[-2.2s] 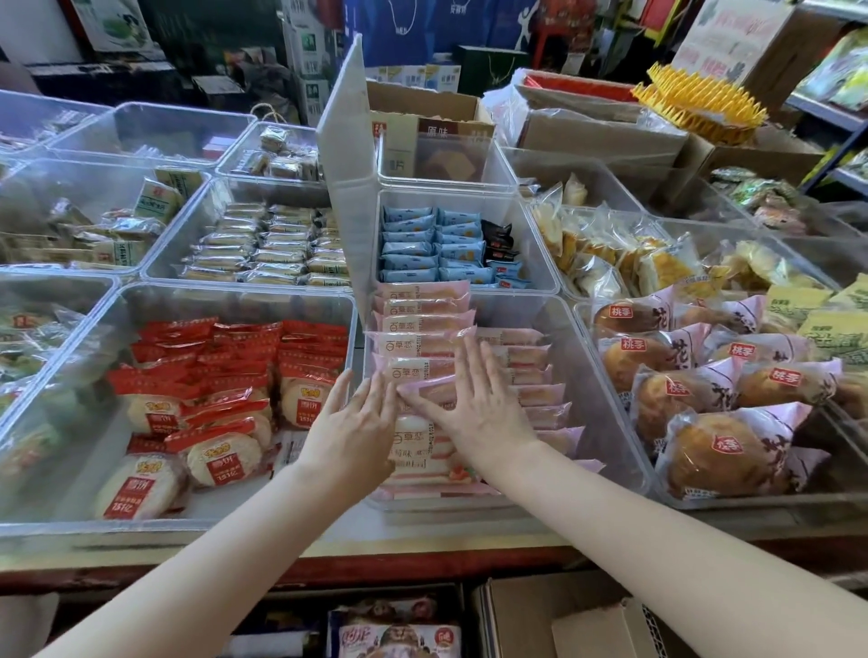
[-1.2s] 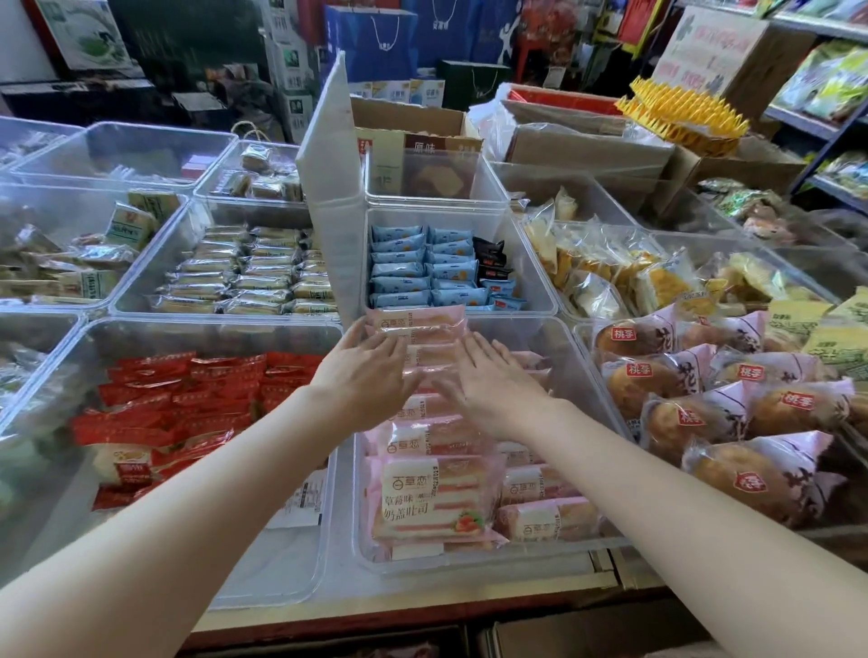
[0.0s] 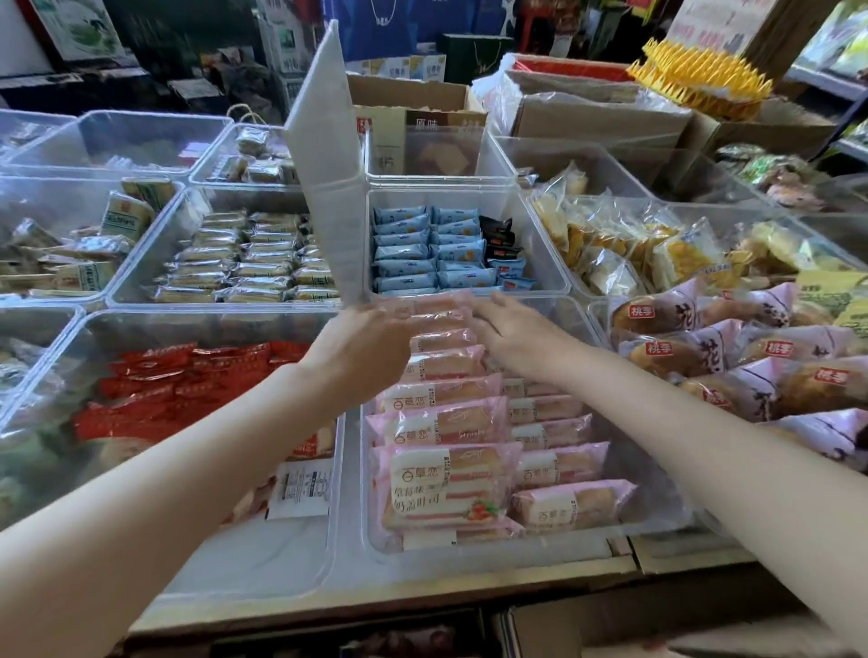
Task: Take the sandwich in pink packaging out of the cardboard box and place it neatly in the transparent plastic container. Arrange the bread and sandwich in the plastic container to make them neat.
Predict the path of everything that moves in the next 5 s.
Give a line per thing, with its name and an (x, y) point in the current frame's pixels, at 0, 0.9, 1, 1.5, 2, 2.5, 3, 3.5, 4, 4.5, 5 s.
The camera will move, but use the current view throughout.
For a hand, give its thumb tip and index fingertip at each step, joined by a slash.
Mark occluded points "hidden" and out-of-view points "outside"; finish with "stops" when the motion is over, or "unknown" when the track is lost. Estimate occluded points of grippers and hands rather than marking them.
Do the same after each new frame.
round bread in pink wrapper: (818, 437) (818, 437) (818, 437) (818, 437) (818, 437) (767, 468) (715, 462) (708, 473) stops
left hand: (403, 325)/(422, 320) (326, 446)/(382, 381) (328, 445)/(386, 382) (576, 486)/(620, 425) (807, 486)/(800, 416) (795, 482)/(777, 407) (760, 498)/(760, 404) (758, 406)/(719, 356) (729, 361)/(693, 320) (706, 329)/(669, 307) (658, 345)/(622, 299)
right hand: (463, 316)/(459, 291) (600, 455)/(529, 355) (645, 468)/(569, 376) (785, 503)/(693, 434) outside (856, 501)/(803, 405) (799, 471)/(770, 417) (769, 418)/(740, 357) (745, 359)/(722, 318) (723, 332)/(700, 297) (689, 322)/(653, 285)

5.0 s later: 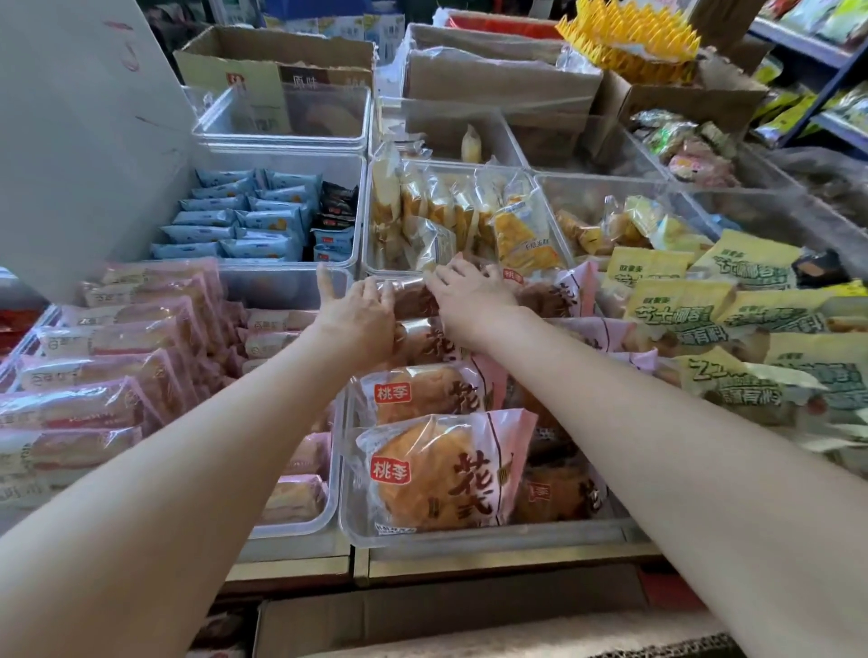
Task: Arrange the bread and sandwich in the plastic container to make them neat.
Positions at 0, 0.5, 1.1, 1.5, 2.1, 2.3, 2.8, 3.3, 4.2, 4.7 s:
round bread in pink wrapper: (532, 410) (532, 410) (532, 410) (571, 405) (573, 422) (573, 424) (585, 414) stops
round bread in pink wrapper: (597, 336) (597, 336) (597, 336) (597, 336) (597, 336) (597, 336) (565, 338) (576, 348) (552, 352) (553, 338)
round bread in pink wrapper: (553, 294) (553, 294) (553, 294) (553, 294) (553, 294) (553, 294) (553, 294) (543, 297) (520, 298) (552, 280)
left hand: (409, 328)/(387, 275) (419, 334)/(416, 296) (508, 397)/(475, 329) (565, 464)/(553, 365) (547, 444)/(535, 311) (558, 453)/(538, 331) (589, 417)/(562, 323) (593, 387)/(560, 279) (517, 350)/(511, 331) (513, 326)/(518, 280)
right hand: (450, 302)/(425, 260) (466, 319)/(456, 273) (487, 389)/(486, 287) (582, 437)/(554, 337) (583, 432)/(530, 355) (572, 445)/(529, 355) (557, 343)/(529, 302) (561, 292)/(532, 256) (555, 317)/(515, 256) (580, 346)/(559, 313)

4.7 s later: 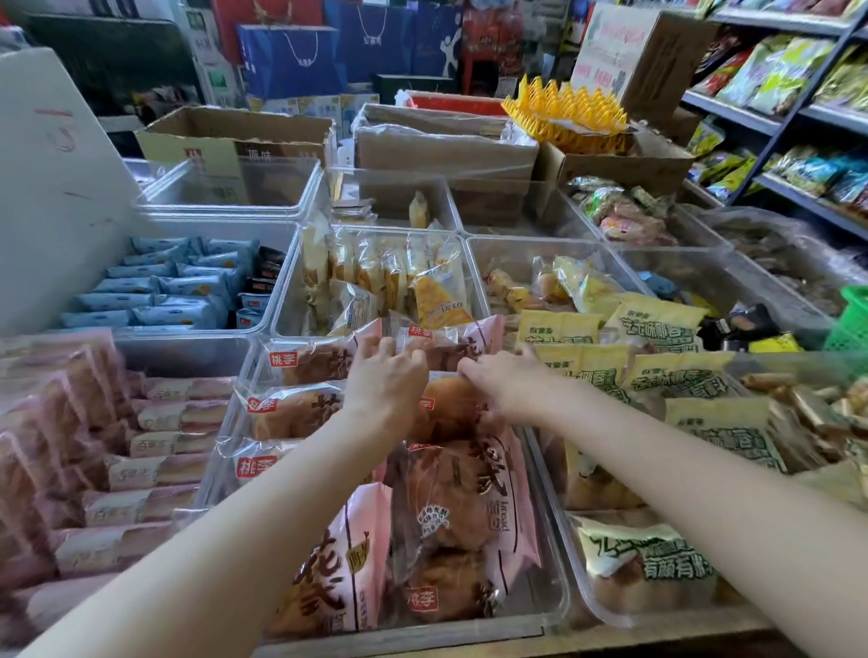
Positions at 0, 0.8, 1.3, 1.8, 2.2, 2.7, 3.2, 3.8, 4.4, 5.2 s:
round bread in pink wrapper: (461, 494) (461, 494) (459, 500) (440, 462) (443, 462) (441, 464) (443, 464) (461, 453) (461, 453) (441, 470)
round bread in pink wrapper: (454, 404) (447, 399) (456, 403) (436, 406) stops
left hand: (411, 393)/(418, 346) (420, 406)/(442, 318) (439, 431)/(464, 421) (417, 425)/(422, 372) (416, 442)/(435, 372) (421, 452)/(410, 381) (432, 429)/(420, 386) (453, 546)/(453, 529) (441, 523)/(435, 525) (393, 466)/(390, 458)
right hand: (481, 412)/(463, 378) (457, 409)/(453, 350) (477, 544)/(438, 425) (490, 524)/(442, 381) (443, 491)/(451, 369) (472, 475)/(432, 379) (456, 499)/(436, 374) (485, 544)/(479, 540) (503, 524)/(487, 528) (468, 478)/(443, 402)

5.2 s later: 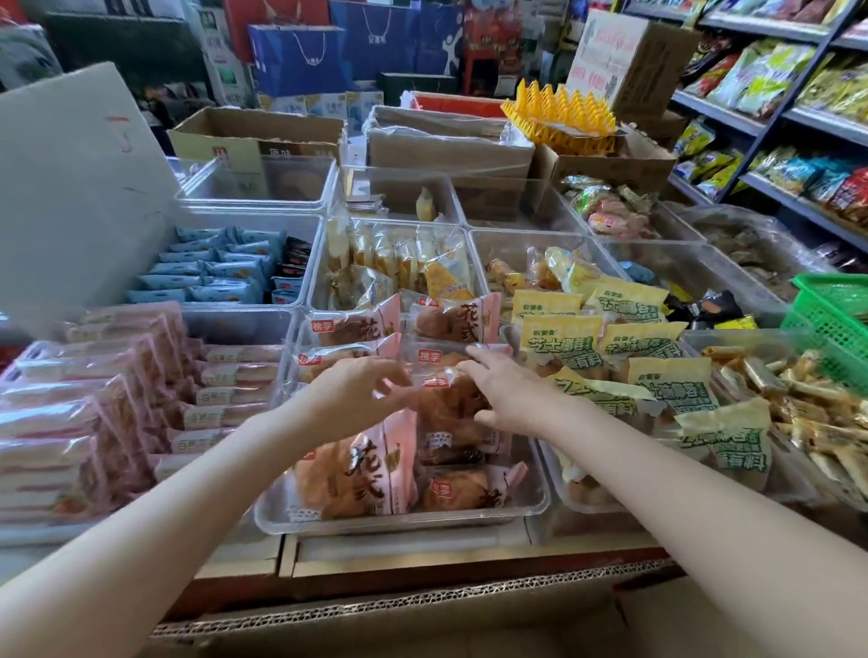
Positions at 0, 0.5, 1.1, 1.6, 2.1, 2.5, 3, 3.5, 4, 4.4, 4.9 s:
round bread in pink wrapper: (453, 407) (460, 399) (450, 417) (457, 419) (462, 424) (459, 424) (469, 422) stops
round bread in pink wrapper: (453, 320) (453, 320) (453, 320) (453, 320) (453, 320) (453, 320) (442, 328) (443, 338) (451, 337) (462, 338) (457, 332)
left hand: (421, 392)/(417, 391) (389, 451)/(391, 385) (393, 457)/(388, 352) (408, 437)/(417, 363) (415, 444)/(418, 344) (437, 445)/(424, 344) (412, 337)/(404, 301) (425, 314)/(414, 289) (448, 377)/(444, 354) (465, 365)/(457, 315) (466, 367)/(437, 319)
right hand: (474, 412)/(454, 357) (382, 452)/(381, 408) (395, 393)/(402, 338) (462, 434)/(430, 372) (492, 421)/(432, 372) (437, 439)/(417, 370) (421, 344)/(419, 307) (447, 306)/(439, 279) (462, 345)/(431, 312) (478, 363)/(472, 324) (486, 374)/(467, 316)

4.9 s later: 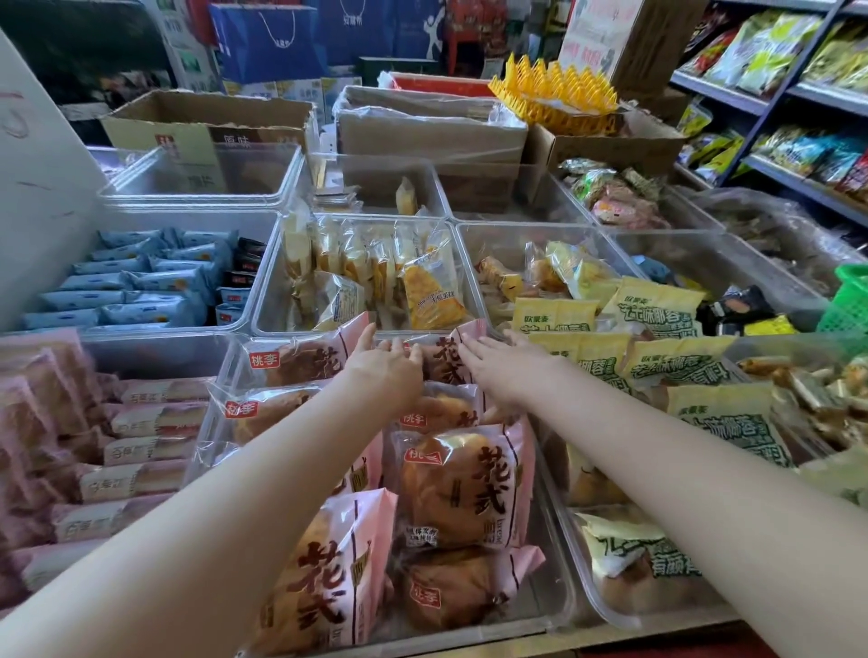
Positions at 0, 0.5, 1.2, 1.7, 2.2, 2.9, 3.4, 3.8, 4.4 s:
round bread in pink wrapper: (461, 486) (461, 486) (461, 486) (448, 504) (463, 486) (463, 486) (458, 499) (444, 473) (450, 479)
round bread in pink wrapper: (442, 357) (424, 361) (440, 357) stops
round bread in pink wrapper: (319, 577) (319, 577) (319, 577) (319, 577) (319, 577) (282, 595) (271, 586) stops
left hand: (455, 405)/(417, 339) (370, 361)/(373, 306) (316, 380)/(319, 324) (364, 594)/(387, 434) (430, 577)/(414, 450) (230, 596)/(275, 498) (412, 505)/(431, 421) (403, 459)/(389, 397) (402, 453)/(392, 409)
right hand: (480, 410)/(454, 334) (444, 401)/(429, 340) (359, 355)/(346, 319) (475, 496)/(403, 431) (655, 448)/(558, 363) (429, 645)/(364, 581) (503, 510)/(483, 416) (501, 455)/(484, 380) (500, 438)/(478, 369)

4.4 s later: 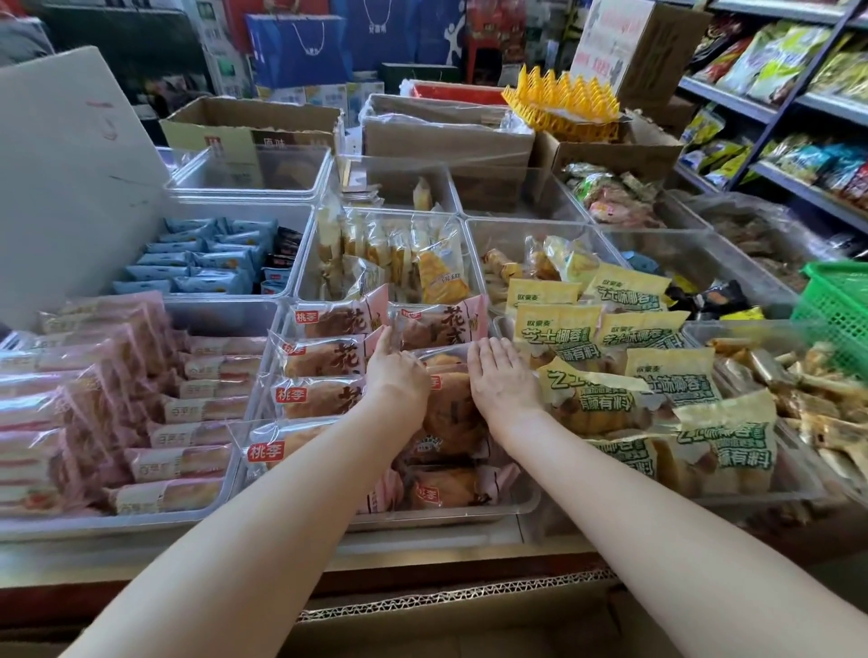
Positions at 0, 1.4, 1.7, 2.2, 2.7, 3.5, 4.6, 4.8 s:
yellow cheese coconut bread pack: (556, 335) (556, 335) (556, 335) (556, 335) (556, 335) (556, 335) (564, 354) (564, 347)
left hand: (413, 389)/(405, 359) (428, 338)/(411, 304) (462, 349)/(465, 353) (602, 446)/(606, 396) (560, 384)/(556, 322) (555, 384)/(544, 362) (535, 369)/(525, 333) (530, 311)/(517, 310)
right hand: (490, 385)/(474, 331) (517, 393)/(478, 310) (595, 372)/(567, 331) (630, 444)/(613, 409) (621, 391)/(593, 356) (585, 378)/(588, 374) (566, 366)/(554, 333) (554, 283)/(551, 282)

